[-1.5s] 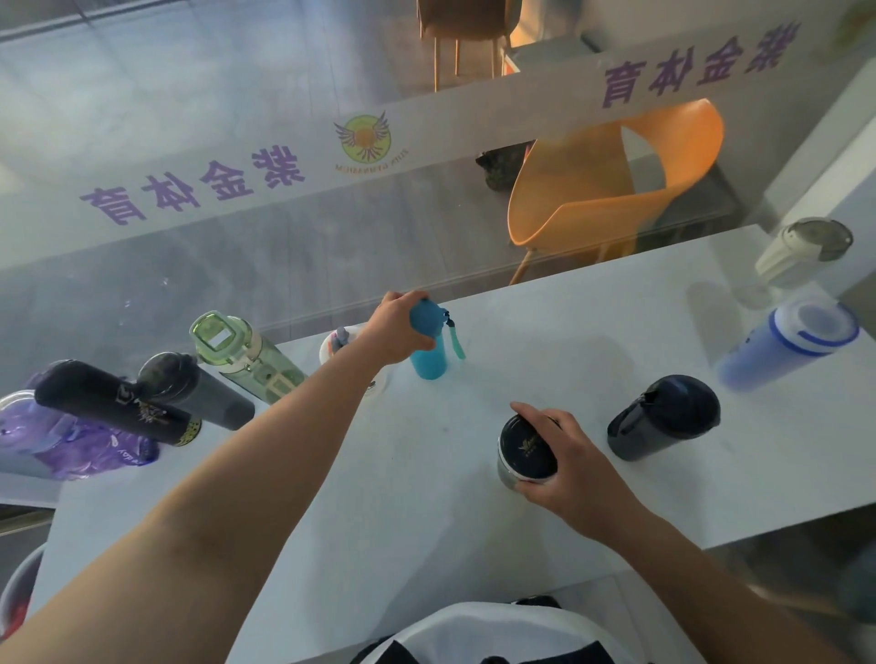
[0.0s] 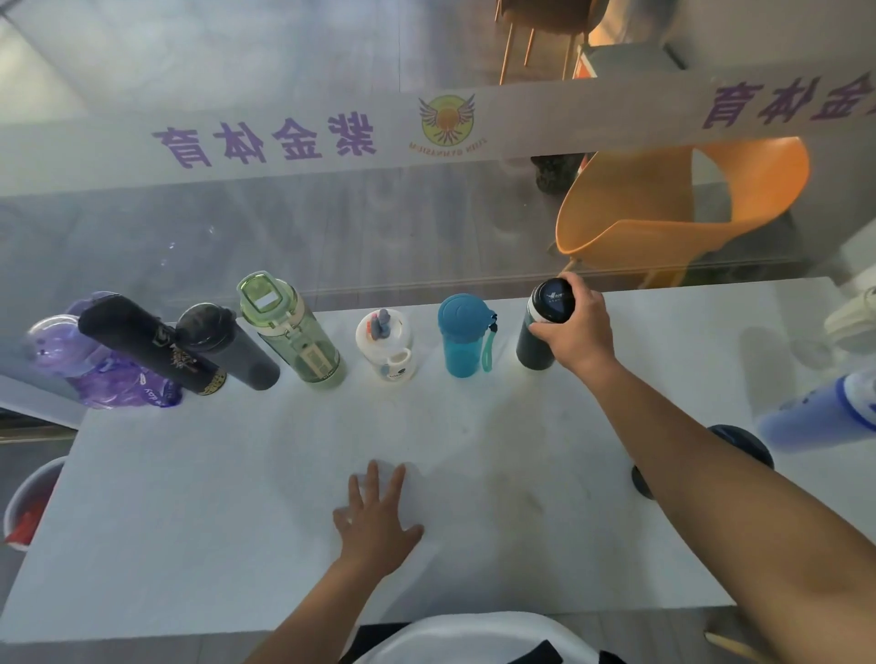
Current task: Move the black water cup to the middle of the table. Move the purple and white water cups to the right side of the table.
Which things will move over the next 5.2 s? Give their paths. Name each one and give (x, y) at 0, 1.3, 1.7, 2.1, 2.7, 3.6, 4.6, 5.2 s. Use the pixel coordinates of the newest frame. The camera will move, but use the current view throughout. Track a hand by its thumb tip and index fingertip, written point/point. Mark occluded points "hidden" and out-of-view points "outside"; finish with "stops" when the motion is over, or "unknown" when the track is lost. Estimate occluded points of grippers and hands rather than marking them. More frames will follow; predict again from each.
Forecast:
black bottle with strap: (719, 455) (719, 455) (719, 455) (718, 445) (666, 326) (640, 319) (624, 322) (624, 322)
purple cup with white lid: (824, 413) (824, 413) (824, 413) (824, 413) (824, 413) (824, 413) (824, 413) (745, 337)
left hand: (421, 522)/(399, 463) (473, 488)/(462, 447) (541, 538)/(541, 477) (527, 524)/(523, 463) (541, 520)/(535, 458) (542, 517)/(536, 458) (646, 478)/(630, 422) (642, 501)/(630, 442)
right hand: (530, 326)/(560, 276) (663, 373)/(691, 327) (675, 526)/(765, 479) (673, 454)/(721, 406) (629, 341)/(656, 294) (619, 331)/(645, 283) (867, 452)/outside (765, 347)/(791, 295)

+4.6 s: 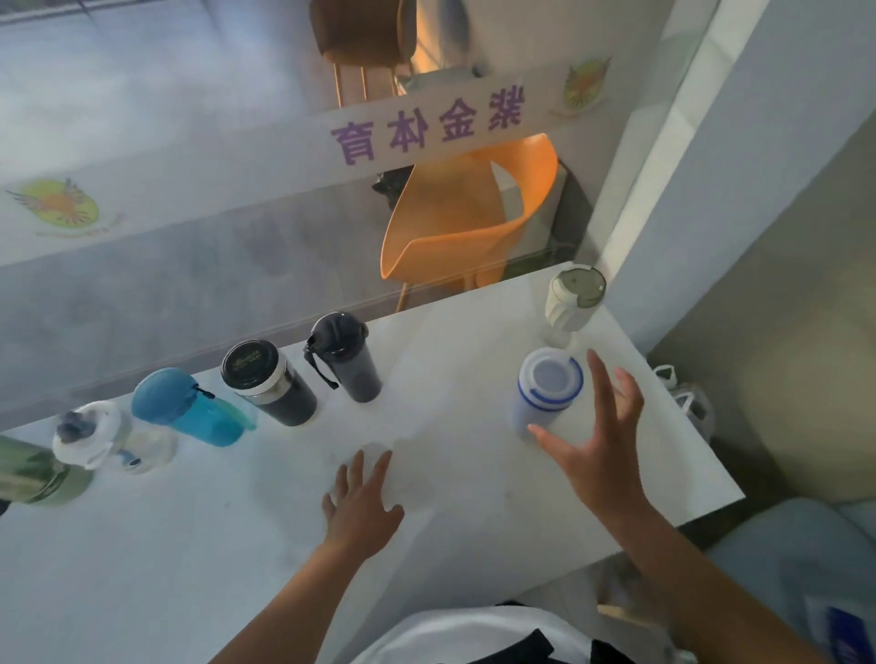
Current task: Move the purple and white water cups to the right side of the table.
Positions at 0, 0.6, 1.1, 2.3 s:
purple cup with white lid: (545, 390) (465, 341) (428, 331) (431, 330)
cream cup with olive lid: (571, 303) (571, 303) (571, 303) (533, 306)
left hand: (400, 503)/(385, 448) (399, 528)/(389, 469) (385, 544)/(376, 483) (398, 526)/(387, 468)
right hand: (533, 434)/(585, 361) (451, 354)/(462, 301) (411, 337)/(422, 286) (518, 308)/(527, 272)

